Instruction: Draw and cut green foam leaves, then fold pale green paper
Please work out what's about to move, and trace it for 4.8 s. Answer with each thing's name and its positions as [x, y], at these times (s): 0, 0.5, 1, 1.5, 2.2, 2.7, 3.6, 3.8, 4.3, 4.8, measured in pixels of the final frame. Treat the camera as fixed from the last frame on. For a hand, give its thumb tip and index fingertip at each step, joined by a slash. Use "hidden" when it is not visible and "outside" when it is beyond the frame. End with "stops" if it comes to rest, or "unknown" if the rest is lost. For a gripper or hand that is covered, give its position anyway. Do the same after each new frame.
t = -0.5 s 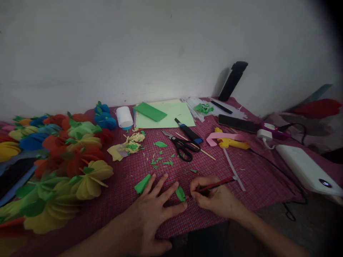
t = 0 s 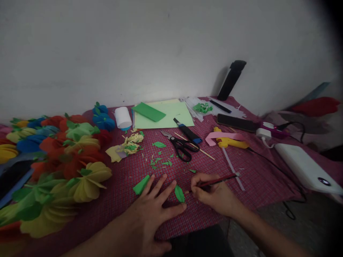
red pencil: [214, 181] [208, 186] [208, 187] [210, 185] [208, 187] [209, 186] [210, 186] [210, 188] [212, 181] [208, 184]
right hand: [193, 190]/[193, 192] [186, 190]/[185, 194] [187, 190]/[187, 195] [189, 190]/[188, 193] [188, 194]/[188, 198] [190, 194]/[189, 198] [192, 197]/[191, 200] [191, 197]/[191, 201] [191, 188]/[192, 191] [187, 190]/[187, 193]

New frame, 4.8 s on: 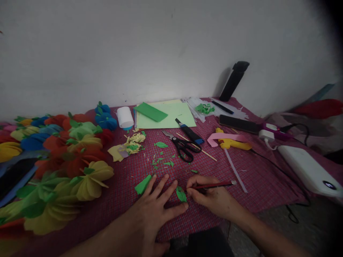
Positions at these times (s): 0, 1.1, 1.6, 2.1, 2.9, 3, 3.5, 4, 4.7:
red pencil: [211, 186] [229, 177] [245, 190] [241, 205] [226, 200] [224, 199] [223, 199] [211, 206] [196, 214]
left hand: [166, 246]/[189, 207] [168, 256]/[190, 208] [153, 235]/[160, 221] [162, 226]/[169, 217] [176, 200]/[182, 184] [177, 200]/[181, 185] [176, 199]/[178, 192] [163, 193]/[177, 178] [166, 196]/[176, 184]
right hand: [189, 191]/[189, 194] [204, 175]/[203, 181] [220, 190]/[216, 188] [221, 195]/[212, 189] [212, 197]/[204, 191] [211, 197]/[203, 191] [210, 198]/[201, 192] unknown

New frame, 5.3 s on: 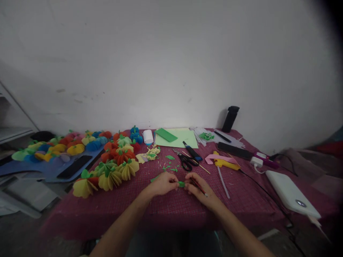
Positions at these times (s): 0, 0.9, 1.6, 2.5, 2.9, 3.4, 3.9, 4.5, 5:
red pencil: [198, 188] hidden hidden hidden [177, 153] [172, 157] [172, 158] [177, 154] [176, 153]
green leaf cutout with drawn veins: [182, 184] [171, 155] [170, 156] [171, 155] [169, 154] [161, 161] [161, 161] [166, 156] [169, 151]
green leaf cutout: [170, 158] [170, 158] [170, 158] [171, 155] [169, 155] [162, 161] [161, 162] [166, 157] [163, 160]
left hand: [178, 184]/[178, 189] [154, 165]/[156, 166] [156, 168]/[158, 170] [157, 168]/[158, 171] [157, 167]/[158, 169] [157, 162]/[158, 165] [160, 163]/[159, 165] [158, 162]/[158, 163] [158, 164]/[162, 162]
right hand: [187, 185]/[187, 182] [171, 152]/[172, 149] [174, 158]/[171, 157] [171, 154]/[171, 152] [171, 153]/[171, 152] [165, 160]/[165, 158] [163, 161]/[164, 160] [168, 156]/[168, 155] [172, 151]/[171, 151]

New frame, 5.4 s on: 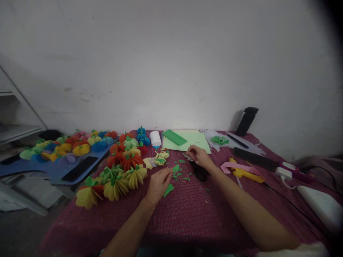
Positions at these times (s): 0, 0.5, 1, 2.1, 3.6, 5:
red pencil: [190, 157] [190, 162] [187, 164] [189, 166] hidden [185, 182]
left hand: [171, 174]/[175, 172] [172, 175]/[175, 171] [175, 172]/[173, 176] [170, 177]/[176, 174] [165, 195]/[168, 188] [165, 188]/[167, 190]
right hand: [186, 155]/[187, 156] [178, 169]/[179, 165] [176, 165]/[178, 164] [179, 169]/[178, 164] [178, 173]/[174, 171] [171, 194]/[169, 190]

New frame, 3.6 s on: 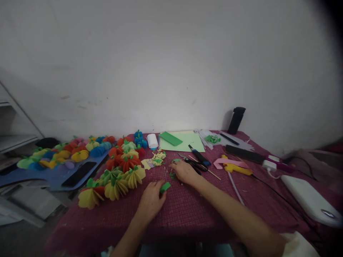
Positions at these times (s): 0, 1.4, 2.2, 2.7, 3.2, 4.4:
folded green paper strip: [165, 187] [166, 187] [175, 177] [181, 173] [186, 161] [185, 166]
left hand: [163, 191]/[165, 185] [162, 185]/[165, 187] [163, 183]/[164, 178] [177, 169]/[175, 172] [185, 161]/[180, 163] [183, 166]/[182, 166]
right hand: [175, 171]/[170, 170] [168, 190]/[166, 187] [173, 174]/[175, 181] [183, 172]/[182, 174] [187, 161]/[186, 162] [189, 167]/[187, 167]

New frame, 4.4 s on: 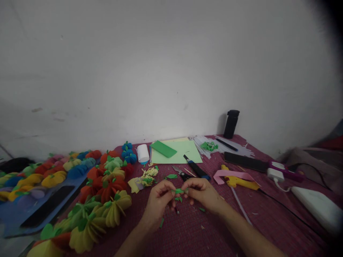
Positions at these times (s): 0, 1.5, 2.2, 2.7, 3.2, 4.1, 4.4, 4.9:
folded green paper strip: [180, 191] [183, 195] [184, 194] [184, 198] [186, 192] [186, 197] [183, 191] [182, 195]
left hand: [176, 191]/[175, 191] [183, 191]/[182, 199] [184, 194]/[181, 199] [186, 196]/[183, 202] [179, 192]/[177, 198] [185, 195]/[184, 205] [181, 190]/[180, 200] [182, 195]/[181, 205]
right hand: [185, 192]/[182, 192] [183, 195]/[186, 190] [186, 185]/[186, 182] [183, 195]/[185, 201] [188, 186]/[191, 193] [187, 191]/[190, 198] [190, 179]/[191, 187] [184, 192]/[182, 193]

